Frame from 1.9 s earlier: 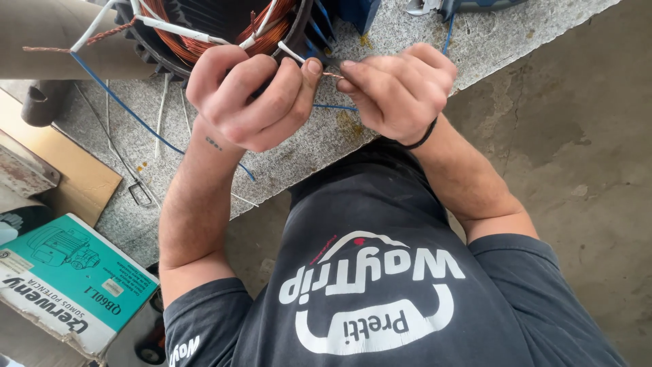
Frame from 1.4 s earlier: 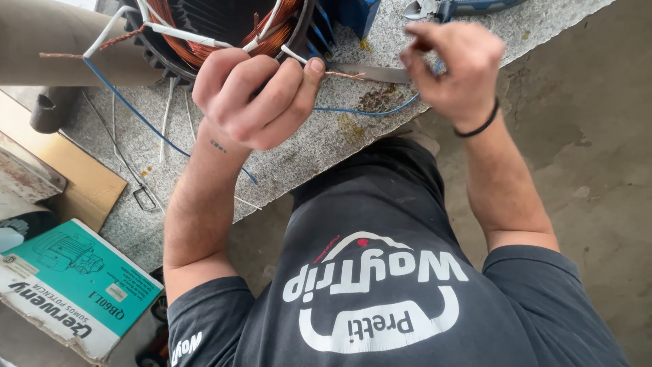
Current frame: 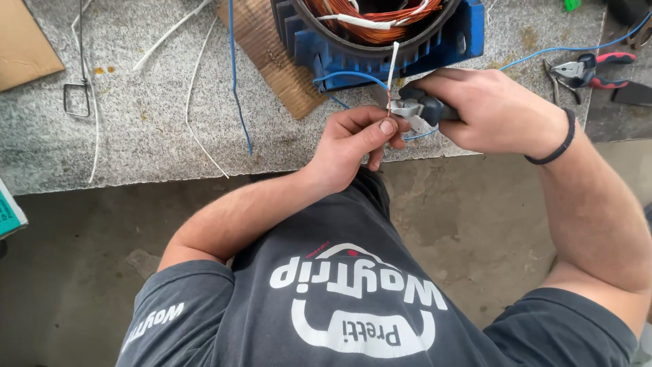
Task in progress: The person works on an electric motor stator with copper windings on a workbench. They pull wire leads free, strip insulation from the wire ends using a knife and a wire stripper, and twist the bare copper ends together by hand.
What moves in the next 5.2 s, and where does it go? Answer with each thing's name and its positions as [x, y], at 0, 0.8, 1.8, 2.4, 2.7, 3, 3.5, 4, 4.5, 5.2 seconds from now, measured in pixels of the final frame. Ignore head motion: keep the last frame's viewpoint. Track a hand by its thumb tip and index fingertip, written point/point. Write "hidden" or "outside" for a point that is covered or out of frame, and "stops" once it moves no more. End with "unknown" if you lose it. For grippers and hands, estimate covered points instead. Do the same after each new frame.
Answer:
blue motor stator with copper windings: [377, 25] [377, 25] [377, 25] [377, 25] [377, 25] [377, 25] outside [358, 8] [355, 31] [323, 61]
cutting pliers with dark blue handles: [428, 108] [428, 107] [442, 80] [432, 77] [432, 97] [428, 89] [478, 124] stops
long blue wire: [351, 74] [351, 81] [367, 146] [367, 146] [367, 146] [367, 146] [367, 146] [367, 146] [262, 113] [240, 167]
small brown cardboard piece: [273, 61] [273, 61] [273, 61] [273, 61] [273, 61] [273, 61] [273, 61] [245, 15] [246, 11] [348, 145]
left hand: [387, 123]/[404, 125] [390, 126]/[407, 127] [116, 183]/[111, 177] unknown
right hand: [447, 121]/[415, 92] [467, 112]/[461, 96] [447, 100]/[451, 71] [436, 93]/[452, 58] [434, 104]/[451, 77] [437, 83]/[450, 36] outside outside [507, 75]/[474, 43] [352, 180]/[384, 162]

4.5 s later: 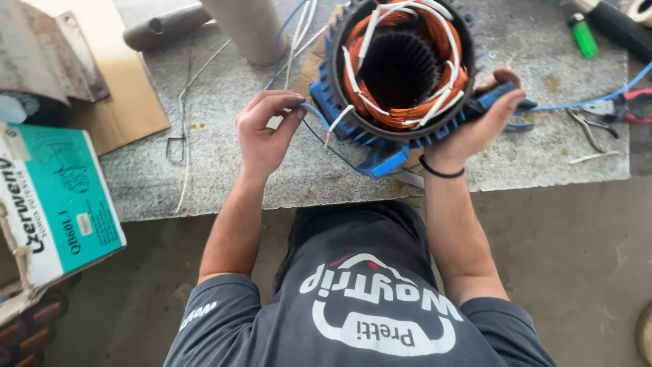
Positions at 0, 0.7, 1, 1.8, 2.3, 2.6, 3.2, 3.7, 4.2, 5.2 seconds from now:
blue motor stator with copper windings: [399, 73] [375, 95] stops
cutting pliers with dark blue handles: [517, 117] [517, 117] [517, 117] [517, 117] [517, 117] [517, 117] [439, 141] [445, 169] [310, 179] [270, 169]
steel knife blade: [410, 179] [410, 179] [378, 207] [446, 172] [542, 96] [478, 75] [478, 75] hidden hidden hidden
long blue wire: [324, 138] [314, 165] [309, 178] [368, 200] [363, 209] [354, 194] [361, 208] [355, 203] [314, 196] [282, 173]
small brown cardboard piece: [314, 69] [390, 173] [390, 173] [390, 173] [390, 173] [390, 173] [390, 173] [390, 173] [390, 173] hidden
left hand: [301, 110]/[298, 99] [291, 148]/[282, 122] [299, 123]/[289, 105] [285, 116]/[278, 97] [303, 170]/[309, 164] [284, 158]/[291, 147] [309, 181]/[315, 179] [301, 177]/[308, 168] [303, 186]/[307, 184] [291, 185]/[297, 184]
right hand: [527, 97]/[496, 77] [396, 196]/[426, 177] [396, 199]/[390, 187] [473, 180]/[462, 173] [553, 102]/[551, 95] [478, 122]/[477, 107] [464, 155]/[484, 128] [504, 186]/[503, 159] [375, 197]/[374, 184] [342, 188]/[343, 180]

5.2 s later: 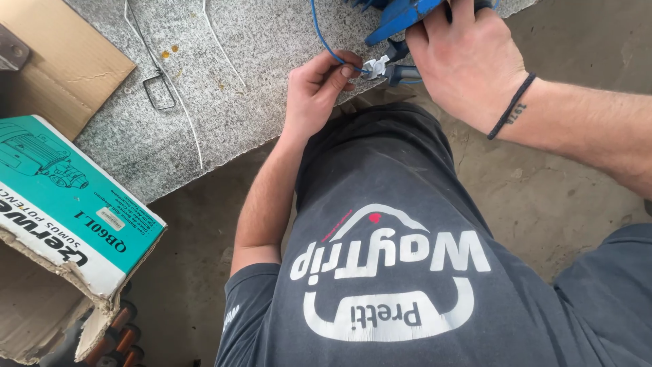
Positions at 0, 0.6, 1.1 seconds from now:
cutting pliers with dark blue handles: [399, 65] [406, 71] [411, 77]
right hand: [437, 56]/[440, 40] [440, 57]/[436, 41] [443, 66]/[445, 55]

